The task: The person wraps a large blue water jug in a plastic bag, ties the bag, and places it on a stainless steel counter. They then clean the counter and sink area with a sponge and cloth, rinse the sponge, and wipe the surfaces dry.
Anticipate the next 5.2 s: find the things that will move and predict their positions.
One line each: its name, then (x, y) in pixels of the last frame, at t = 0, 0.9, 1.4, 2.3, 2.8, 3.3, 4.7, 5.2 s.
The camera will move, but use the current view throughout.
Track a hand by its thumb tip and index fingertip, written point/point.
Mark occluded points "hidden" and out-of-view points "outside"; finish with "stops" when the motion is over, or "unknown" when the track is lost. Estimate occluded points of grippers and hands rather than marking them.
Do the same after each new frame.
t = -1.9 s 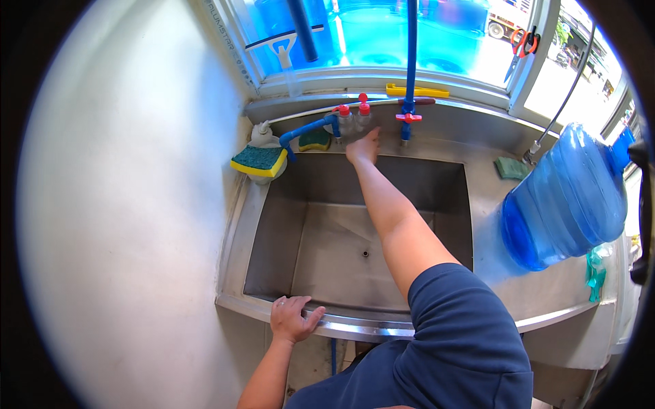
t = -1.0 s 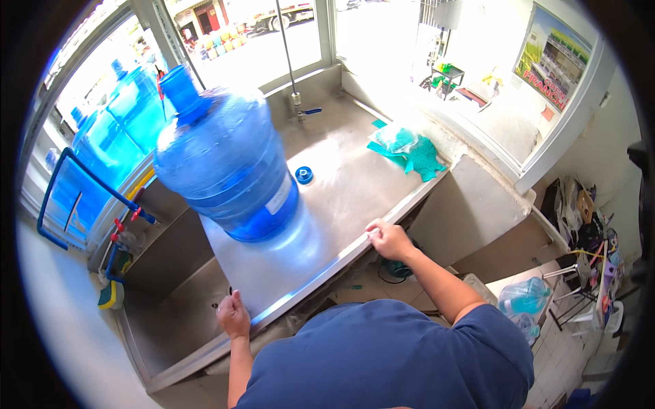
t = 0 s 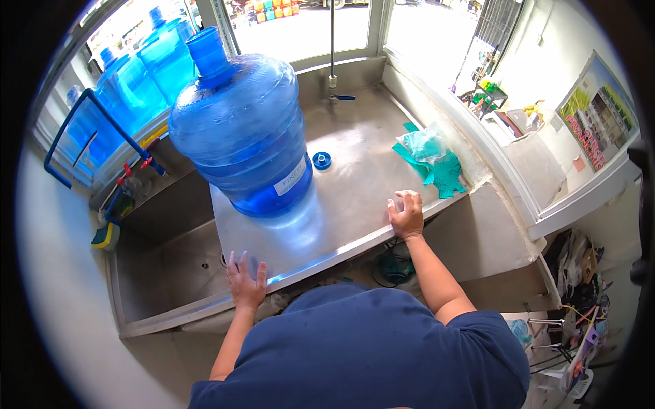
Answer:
left hand: (262, 266)/(244, 253) (265, 265)/(242, 255) (265, 265)/(242, 255) (265, 265)/(242, 256) (265, 264)/(241, 254) (263, 263)/(240, 254) (242, 245)/(226, 241) (244, 245)/(229, 241)
right hand: (392, 202)/(398, 195) (388, 206)/(393, 199) (387, 207)/(391, 200) (387, 206)/(391, 200) (318, 160)/(325, 142) (196, 81)/(246, 34) (206, 85)/(235, 63) (206, 85)/(234, 62)

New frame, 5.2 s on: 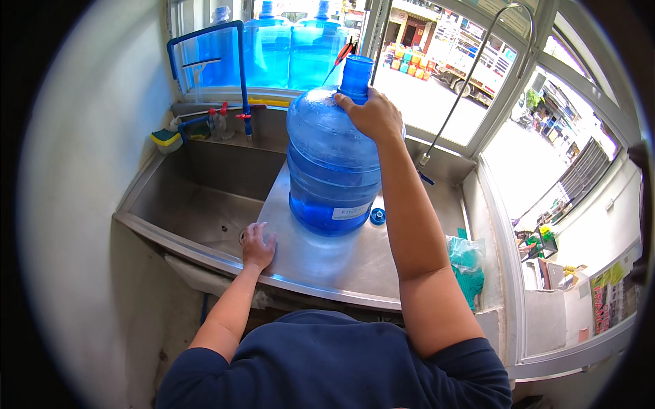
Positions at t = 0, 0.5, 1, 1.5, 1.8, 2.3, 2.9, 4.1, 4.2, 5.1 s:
left hand: (273, 236)/(264, 224) (274, 236)/(264, 225) (274, 236)/(264, 224) (273, 236)/(264, 224) (273, 236)/(264, 224) (267, 233)/(261, 228) (259, 234)/(264, 236) (259, 229)/(259, 230) stops

